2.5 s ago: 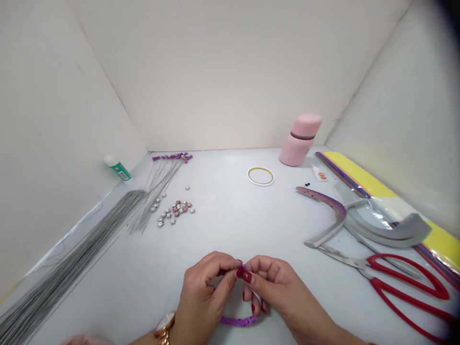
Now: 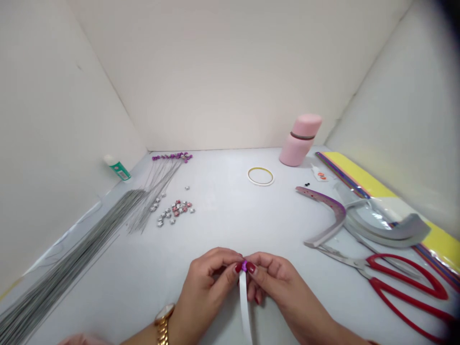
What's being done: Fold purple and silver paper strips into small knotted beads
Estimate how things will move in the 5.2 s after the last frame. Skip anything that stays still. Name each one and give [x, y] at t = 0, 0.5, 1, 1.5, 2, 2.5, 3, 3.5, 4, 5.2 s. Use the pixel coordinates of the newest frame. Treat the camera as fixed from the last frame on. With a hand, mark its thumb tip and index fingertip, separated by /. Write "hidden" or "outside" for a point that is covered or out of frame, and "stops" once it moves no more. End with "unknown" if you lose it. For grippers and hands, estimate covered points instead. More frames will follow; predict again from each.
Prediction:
purple and silver paper strip: [244, 276] [246, 274] [241, 266] [245, 270] [245, 269] [246, 270] [242, 267] [243, 274] [246, 274] [246, 275]
right hand: [248, 259]/[242, 277] [246, 259]/[246, 279] [242, 269]/[243, 289] [243, 264]/[243, 282] [244, 263]/[239, 271] [246, 263]/[241, 278] [242, 267]/[241, 281] [247, 261]/[239, 280] [246, 261]/[241, 278] [244, 264]/[243, 277]

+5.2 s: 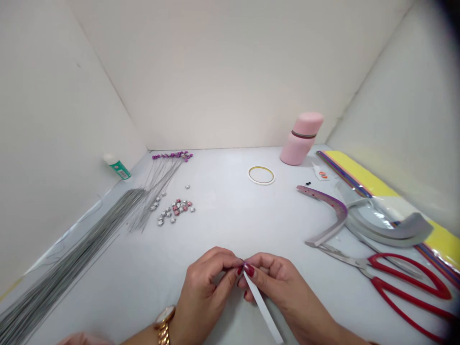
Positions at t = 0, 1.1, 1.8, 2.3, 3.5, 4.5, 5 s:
purple and silver paper strip: [247, 275] [245, 274] [246, 275] [242, 264] [242, 271] [241, 263] [241, 264]
left hand: [235, 269]/[245, 271] [241, 265]/[243, 269] [243, 266]/[245, 271] [236, 263]/[238, 266] [237, 269]/[247, 268] [240, 261]/[240, 263] [241, 260]/[239, 264]
right hand: [244, 264]/[243, 277] [243, 266]/[243, 282] [245, 262]/[243, 278] [242, 268]/[240, 282] [242, 268]/[240, 280] [241, 271]/[240, 280] [240, 274]/[240, 285]

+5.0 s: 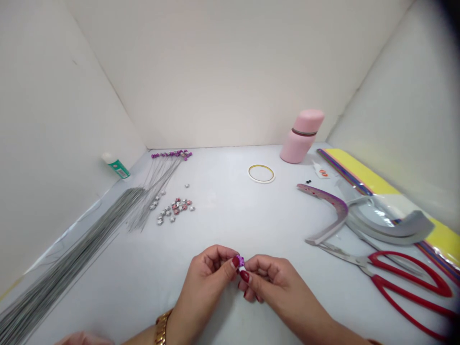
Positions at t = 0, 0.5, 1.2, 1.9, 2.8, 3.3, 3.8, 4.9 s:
left hand: [242, 259]/[240, 263] [243, 270]/[247, 277] [237, 264]/[250, 264] [243, 263]/[249, 262] [249, 267]/[250, 258] [247, 264]/[250, 260] [248, 266]/[249, 259] [250, 271]/[249, 266]
right hand: [241, 272]/[241, 284] [244, 269]/[245, 280] [244, 264]/[241, 276] [244, 266]/[246, 272] [247, 267]/[248, 265] [252, 259]/[244, 262] [247, 267]/[251, 269] [247, 263]/[252, 263]

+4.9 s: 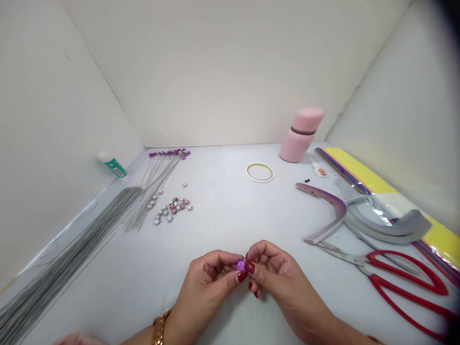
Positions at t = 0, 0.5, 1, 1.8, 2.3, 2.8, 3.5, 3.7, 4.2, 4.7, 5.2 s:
purple and silver paper strip: [241, 265] [242, 268] [241, 266] [244, 274] [242, 272] [241, 272] [244, 279] stops
left hand: [248, 271]/[247, 266] [248, 273]/[249, 271] [246, 271]/[245, 269] [248, 279]/[249, 278] [247, 280]/[248, 277] [242, 277]/[247, 275] [233, 276]/[239, 295] [236, 281]/[237, 302] [241, 265]/[245, 291] [242, 266]/[246, 288] [238, 280]/[237, 297]
right hand: [244, 264]/[249, 263] [245, 265]/[248, 263] [247, 259]/[248, 275] [245, 264]/[253, 282] [244, 264]/[248, 281] [244, 261]/[245, 285] [243, 259]/[240, 296] [241, 263]/[244, 297] [243, 259]/[251, 297] [244, 261]/[247, 297] [243, 270]/[249, 304]

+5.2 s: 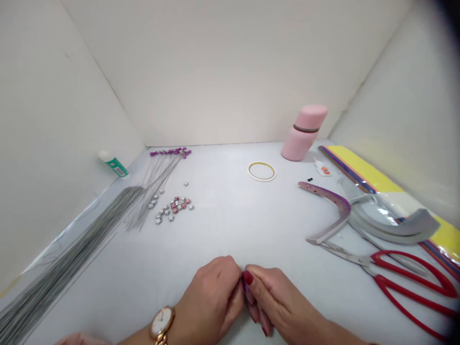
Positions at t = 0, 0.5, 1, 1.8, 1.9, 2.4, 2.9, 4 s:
purple and silver paper strip: [244, 282] [245, 275] [245, 275] [246, 281] [246, 277] [243, 272] hidden [247, 265]
left hand: [240, 281]/[240, 297] [236, 267]/[238, 289] [244, 277]/[244, 300] [247, 272]/[240, 288] [244, 266]/[240, 286] [240, 262]/[238, 282] [237, 282]/[238, 301] [244, 270]/[242, 270]
right hand: [245, 270]/[251, 305] [246, 264]/[251, 296] [245, 260]/[247, 292] [248, 282]/[252, 293] [249, 275]/[249, 285] [248, 268]/[247, 278] [243, 265]/[246, 294] [248, 255]/[247, 279]

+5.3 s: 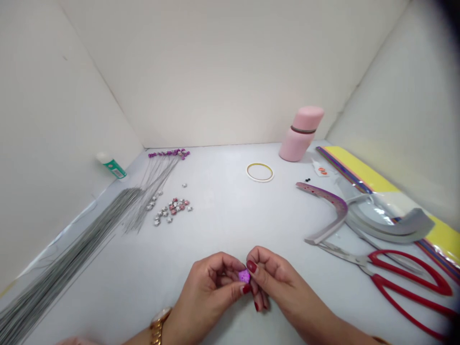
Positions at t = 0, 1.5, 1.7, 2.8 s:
purple and silver paper strip: [244, 276] [230, 253] stops
red-handled scissors: [382, 269] [366, 294] [308, 295] [272, 281]
left hand: [251, 283]/[246, 277] [231, 250]/[235, 253] [229, 248]/[232, 252] [234, 250]/[238, 258]
right hand: [246, 260]/[250, 275] [367, 298]/[340, 261] [308, 292]/[285, 254] [270, 285]/[254, 264]

